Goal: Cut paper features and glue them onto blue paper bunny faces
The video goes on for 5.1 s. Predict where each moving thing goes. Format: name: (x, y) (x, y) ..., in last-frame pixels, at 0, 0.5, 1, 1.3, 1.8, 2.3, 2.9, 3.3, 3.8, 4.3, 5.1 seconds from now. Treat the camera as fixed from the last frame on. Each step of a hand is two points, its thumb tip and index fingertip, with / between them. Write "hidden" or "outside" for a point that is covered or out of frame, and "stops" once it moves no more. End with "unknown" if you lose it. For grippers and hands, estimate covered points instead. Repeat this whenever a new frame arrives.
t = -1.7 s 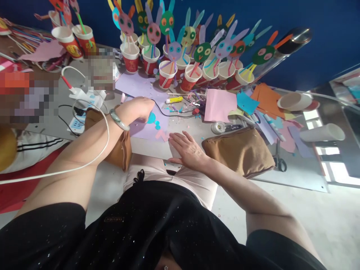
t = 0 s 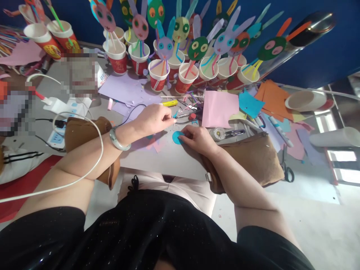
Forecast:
large blue paper circle: (178, 137) (179, 137) (179, 137) (179, 137) (179, 137) (179, 137) (179, 137) (179, 137) (179, 143) (178, 144) (183, 131)
yellow glue stick: (169, 103) (169, 103) (169, 103) (169, 103) (171, 100) (182, 117) (184, 118) (194, 110) (197, 111) (194, 112) (196, 109)
left hand: (174, 120)/(166, 125) (173, 150)/(171, 147) (178, 156)/(173, 145) (177, 156)/(173, 145) (178, 157)/(175, 144) (178, 165)/(174, 156) (174, 161)/(177, 150) (176, 159)/(177, 148) (175, 151)/(173, 145) (176, 141)/(174, 139) (180, 128)/(179, 119)
right hand: (180, 136)/(183, 136) (180, 137)/(181, 130) (187, 128)/(186, 126) (179, 111)/(175, 104) (173, 103)/(175, 100) (184, 123)/(182, 124) (187, 123)/(183, 124) (197, 117)/(195, 116) (201, 116)/(193, 106) (191, 122)/(187, 118) (189, 126)/(192, 113)

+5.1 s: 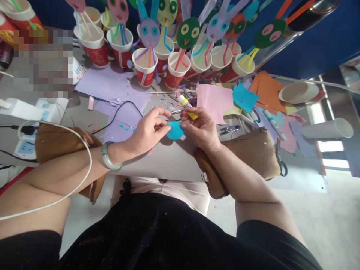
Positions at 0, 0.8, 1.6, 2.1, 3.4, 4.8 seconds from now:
large blue paper circle: (175, 130) (178, 127) (176, 129) (177, 130) (171, 139) (167, 139)
yellow glue stick: (187, 106) (194, 104) (190, 107) (194, 106) (184, 110) (174, 134)
left hand: (170, 128)/(169, 118) (174, 128)/(170, 118) (178, 123)/(171, 128) (175, 128)/(173, 129) (164, 160)/(167, 152) (165, 160)/(166, 153)
right hand: (180, 126)/(184, 110) (188, 119)/(190, 106) (181, 129)/(186, 103) (184, 124)/(188, 102) (176, 130)/(175, 113) (171, 137)/(169, 132)

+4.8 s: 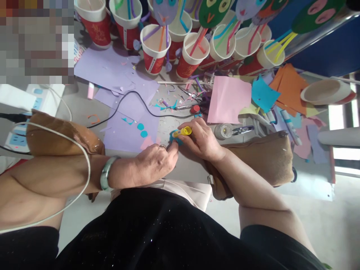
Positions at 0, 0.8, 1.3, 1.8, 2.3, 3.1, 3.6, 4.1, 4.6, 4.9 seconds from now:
yellow glue stick: (183, 132) (181, 133) (181, 131) (184, 130) (180, 135) (182, 133) (192, 136) (189, 135) (189, 137) (199, 131)
left hand: (169, 159)/(171, 151) (173, 165)/(171, 150) stops
right hand: (180, 135)/(178, 129) (176, 137)/(176, 132) (177, 134)/(177, 130) (180, 131)/(180, 126) (175, 138)/(173, 132) (177, 136)/(178, 130) (185, 138)/(187, 134) (183, 135)/(185, 133) (182, 137)/(184, 135) (190, 133)/(191, 129)

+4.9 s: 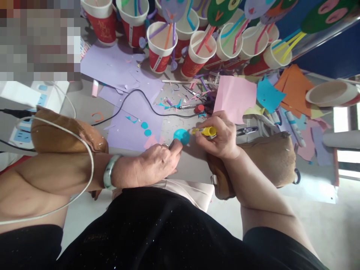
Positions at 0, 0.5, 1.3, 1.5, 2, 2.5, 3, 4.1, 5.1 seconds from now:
yellow glue stick: (204, 131) (197, 136) (209, 125) (192, 134) (191, 135) (204, 125) (209, 124) (187, 137) (194, 112)
right hand: (194, 132)/(196, 129) (188, 136)/(191, 134) (197, 126)/(200, 121) (185, 137)/(187, 131) (183, 138)/(184, 131) (194, 130)/(197, 120) (199, 125)/(201, 121) (180, 140)/(183, 135) (194, 117)/(194, 111)

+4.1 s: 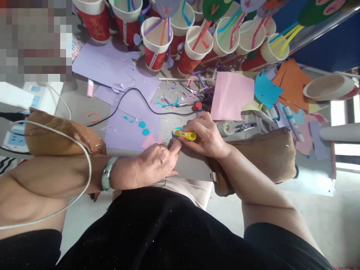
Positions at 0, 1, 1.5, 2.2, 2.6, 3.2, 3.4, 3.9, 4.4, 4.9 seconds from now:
yellow glue stick: (185, 135) (192, 110) (163, 82) (166, 80) (166, 78) (166, 84) stops
small pink paper oval: hidden hidden hidden hidden hidden hidden hidden (160, 138) (167, 131) (174, 126)
left hand: (175, 171)/(173, 147) (178, 169)/(173, 146) (179, 169)/(173, 148) (178, 168)/(176, 145) (179, 167)/(176, 146) (179, 167)/(173, 149) (180, 168)/(176, 148) (177, 171)/(173, 157) (178, 172)/(176, 146) (178, 172)/(178, 143)
right hand: (178, 138)/(182, 133) (192, 115)/(191, 108) (155, 86)/(160, 76) (156, 85)/(162, 64) (160, 83)/(161, 73) (160, 89)/(164, 84) (162, 92)/(167, 77) (161, 136)/(161, 136) (167, 131)/(166, 134) (175, 129)/(179, 126)

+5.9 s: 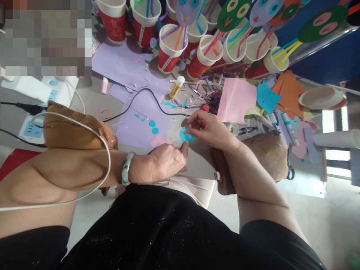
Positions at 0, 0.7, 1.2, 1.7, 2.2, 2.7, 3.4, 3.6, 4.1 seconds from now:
small pink paper oval: (168, 141) (168, 141) (168, 141) (168, 141) (168, 141) (167, 140) (194, 134) stops
left hand: (184, 166)/(185, 141) (184, 166)/(186, 140) (183, 165)/(186, 140) (183, 166)/(186, 141) (183, 168)/(180, 150) (184, 169)/(171, 163) (185, 169)/(185, 143) stops
right hand: (184, 131)/(189, 126) (186, 132)/(192, 123) (187, 130)/(191, 127) (185, 132)/(185, 132) (171, 138)/(170, 139) (170, 139)/(169, 142) (192, 134)/(198, 135) (191, 133)/(196, 135) (191, 132)/(195, 134)

